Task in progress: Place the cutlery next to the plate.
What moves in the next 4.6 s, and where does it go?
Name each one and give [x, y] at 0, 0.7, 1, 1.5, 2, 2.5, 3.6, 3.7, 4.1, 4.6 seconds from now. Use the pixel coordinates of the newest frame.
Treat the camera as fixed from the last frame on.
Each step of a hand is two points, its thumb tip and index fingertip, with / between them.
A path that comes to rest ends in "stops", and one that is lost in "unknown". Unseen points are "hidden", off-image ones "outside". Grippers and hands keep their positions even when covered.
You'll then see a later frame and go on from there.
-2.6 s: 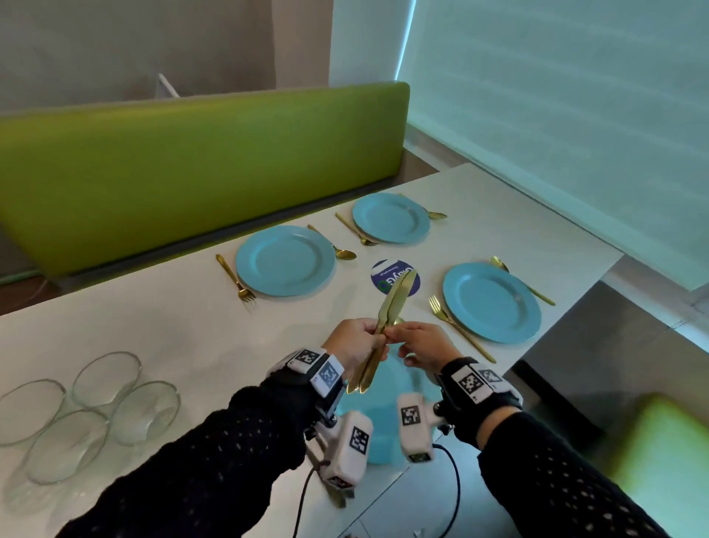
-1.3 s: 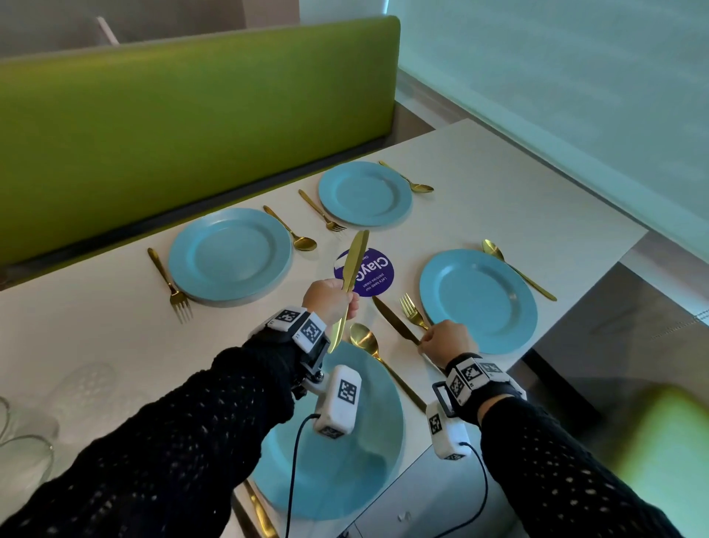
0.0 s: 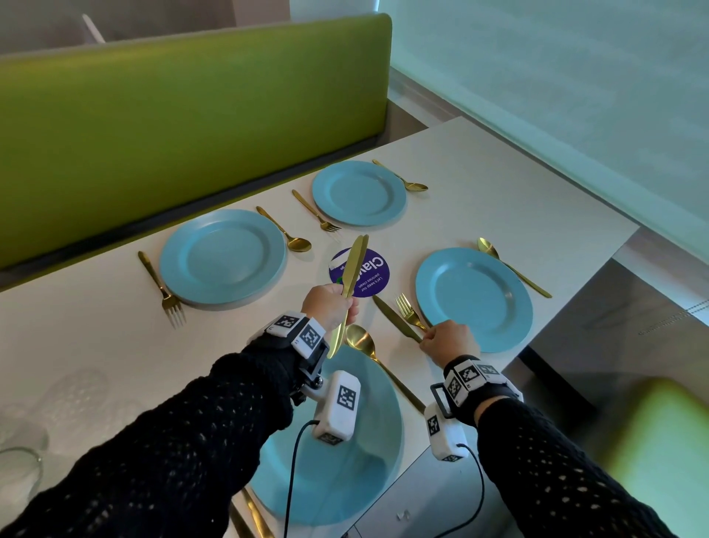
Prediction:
gold table knife: [348, 294] [351, 265] [342, 244] [308, 204] [300, 219] [300, 217] [300, 211] [309, 222] stops
gold table knife: [346, 296] [314, 275] [289, 258] [205, 209] [206, 211] [213, 216] [217, 219] [222, 221] hidden hidden
left hand: [350, 297]/[358, 296] [324, 271]/[329, 274] [295, 254]/[303, 261] [207, 203]/[218, 208] [207, 205]/[217, 209] [213, 209]/[222, 213] [218, 213]/[226, 215] [223, 216]/[231, 220] [252, 257]/[243, 239] [210, 298]/[203, 264]
right hand: [426, 338]/[425, 343] [345, 316]/[325, 308] [315, 298]/[307, 296] [322, 206]/[325, 215] [306, 225]/[315, 219] [304, 222]/[314, 221] [297, 215]/[305, 217] [291, 214]/[297, 208] [265, 266]/[251, 259] [213, 300]/[209, 302]

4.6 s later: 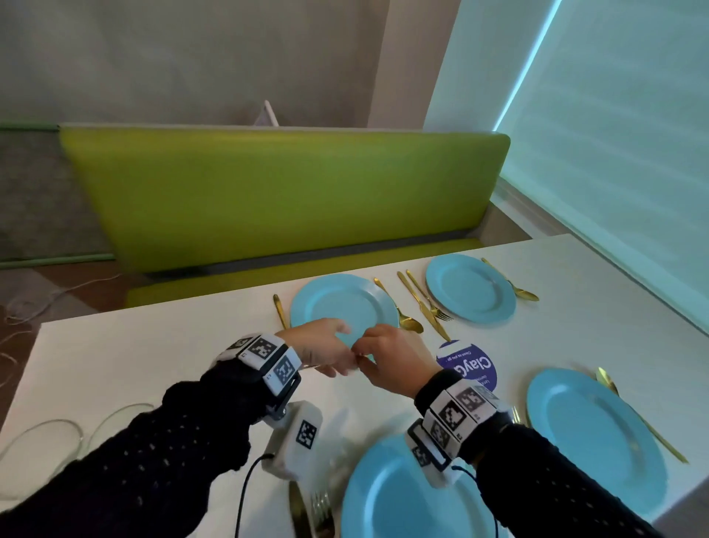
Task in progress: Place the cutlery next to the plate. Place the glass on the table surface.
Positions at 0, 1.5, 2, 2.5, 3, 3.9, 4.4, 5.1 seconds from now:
gold table knife: hidden [270, 325] [270, 319] [271, 324] [280, 342] stops
clear textured drinking glass: [155, 489] [155, 489] [155, 489] [155, 489] [155, 489] [158, 500] [176, 485] [455, 362]
clear textured drinking glass: hidden [84, 508] [84, 508] [84, 508] [81, 510] [75, 515] [88, 524] [340, 358]
left hand: [359, 366]/[348, 328] [210, 286]/[212, 287] [213, 285]/[215, 286] [210, 289]/[212, 292] [164, 335]/[171, 330] outside/[46, 500] outside/[75, 502] [359, 398]/[324, 344]
right hand: [361, 367]/[356, 369] [281, 328]/[283, 329] [283, 320]/[284, 323] [279, 322]/[284, 323] [250, 375]/[261, 373] outside/[198, 450] [150, 532]/[207, 447] [427, 377]/[478, 341]

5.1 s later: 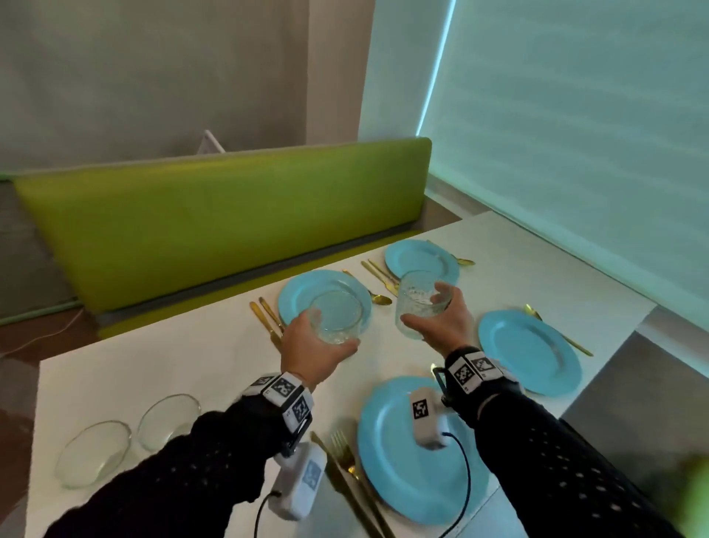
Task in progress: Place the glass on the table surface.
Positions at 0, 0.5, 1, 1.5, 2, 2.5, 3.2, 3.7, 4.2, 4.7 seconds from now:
clear textured drinking glass: [419, 303] [489, 291] [492, 286] [497, 281] stops
clear textured drinking glass: [336, 317] [424, 283] [432, 290] [445, 292] [459, 300] stops
clear textured drinking glass: [170, 423] [170, 423] [170, 423] [170, 423] [170, 423] [170, 423] [170, 423] [173, 430] [181, 423] [337, 337]
clear textured drinking glass: [94, 455] hidden hidden hidden hidden hidden hidden [112, 454] [119, 447] [251, 354]
left hand: [356, 341]/[320, 312] [440, 299]/[418, 281] [447, 301]/[421, 286] [458, 305]/[434, 287] [469, 315]/[445, 294] [437, 323]/[417, 308] [135, 398]/[85, 388] [136, 494]/[61, 456] [144, 471]/[101, 439] [270, 380]/[235, 345]
right hand: [401, 319]/[432, 287] [475, 297]/[501, 287] [479, 289]/[505, 284] [483, 284]/[510, 281] [491, 289]/[526, 280] [486, 294]/[507, 280] [241, 425]/[264, 382] [164, 475]/[205, 403] [165, 460]/[203, 407] [318, 364]/[345, 336]

